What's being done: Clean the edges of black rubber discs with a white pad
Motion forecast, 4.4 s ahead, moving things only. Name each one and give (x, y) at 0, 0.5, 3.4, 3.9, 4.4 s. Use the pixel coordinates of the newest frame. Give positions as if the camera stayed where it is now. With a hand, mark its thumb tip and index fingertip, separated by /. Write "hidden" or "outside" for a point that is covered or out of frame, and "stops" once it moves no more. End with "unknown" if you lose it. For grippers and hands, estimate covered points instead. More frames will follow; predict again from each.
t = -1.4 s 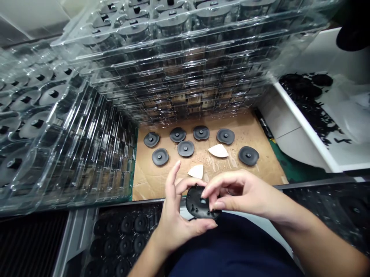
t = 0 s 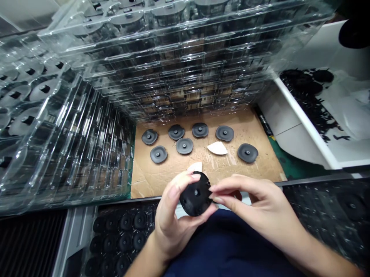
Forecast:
black rubber disc: hidden hidden outside outside (209, 190)
left hand: (208, 208)/(177, 190) (209, 206)/(186, 191) unknown
right hand: (215, 196)/(210, 194) (222, 196)/(219, 199) outside outside (211, 181)/(201, 170)

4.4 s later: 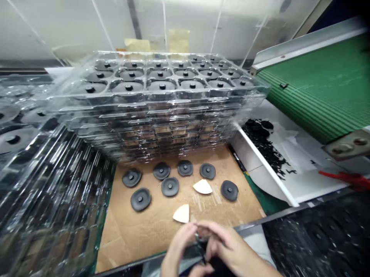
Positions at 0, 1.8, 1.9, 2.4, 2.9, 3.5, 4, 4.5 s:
black rubber disc: (202, 248) hidden (193, 252) (178, 225) (180, 225) (182, 232) (191, 241) (198, 263)
white wedge-shaped pad: (182, 214) (187, 224) (201, 206) (194, 210) (201, 209) (190, 243) (202, 226) (185, 219)
right hand: (204, 236)/(191, 219) (195, 229)/(179, 228) (197, 207)/(187, 202) (195, 214)/(189, 203) (197, 214)/(189, 209) (186, 242)/(171, 248) (207, 235)/(194, 234) (191, 223)/(177, 229)

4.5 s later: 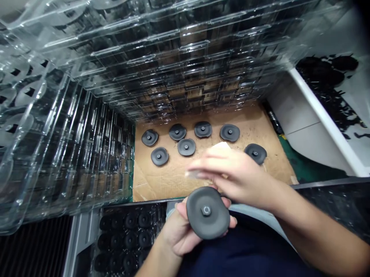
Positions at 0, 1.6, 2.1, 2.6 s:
black rubber disc: (208, 212) (185, 198) (189, 193) (193, 198)
white wedge-shaped pad: (195, 174) (201, 172) (195, 187) (205, 214)
left hand: (199, 203)/(216, 197) (188, 205)/(183, 174) (181, 203)/(180, 168) (188, 208)/(189, 176)
right hand: (202, 179)/(187, 183) (206, 172)/(191, 173) (212, 187)/(195, 172) (211, 214)/(192, 212)

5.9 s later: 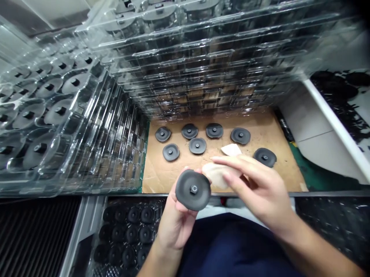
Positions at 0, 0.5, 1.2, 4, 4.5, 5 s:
black rubber disc: (193, 190) (186, 196) (193, 192) hidden hidden hidden
white wedge-shaped pad: (217, 174) (180, 207) (201, 174) (199, 170) stops
left hand: (186, 202)/(189, 170) (184, 209)/(185, 172) (186, 202)/(177, 166) unknown
right hand: (216, 181)/(204, 171) (195, 213)/(176, 207) (213, 178)/(203, 174) (304, 119)/(294, 118) (331, 90)/(335, 83) outside/(345, 144)

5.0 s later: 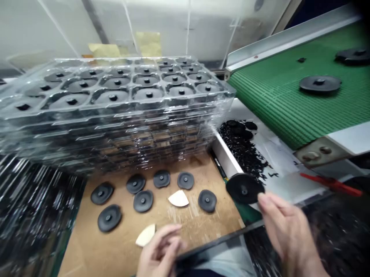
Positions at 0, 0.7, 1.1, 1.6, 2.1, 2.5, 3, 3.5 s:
black rubber disc: (245, 189) outside outside outside outside outside (133, 269) outside
white wedge-shaped pad: (146, 235) (146, 235) (133, 259) outside (146, 252) (168, 236) (161, 249) (94, 274)
left hand: (182, 240)/(180, 222) outside/(88, 265) outside/(93, 264) outside/(121, 249) unknown
right hand: (251, 195)/(242, 195) (148, 246)/(148, 231) (137, 258)/(132, 254) outside outside (172, 239)/(165, 226) (162, 245)/(156, 242) outside

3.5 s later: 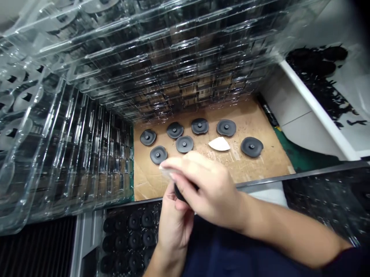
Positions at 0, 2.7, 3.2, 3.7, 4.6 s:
black rubber disc: (185, 191) hidden (175, 195) (174, 194) (180, 197)
white wedge-shaped pad: (168, 172) hidden (205, 170) (205, 166) (170, 211)
right hand: (183, 186)/(168, 183) (187, 184)/(168, 189) (204, 165)/(196, 164) (206, 171)/(201, 164) (189, 214)/(170, 210)

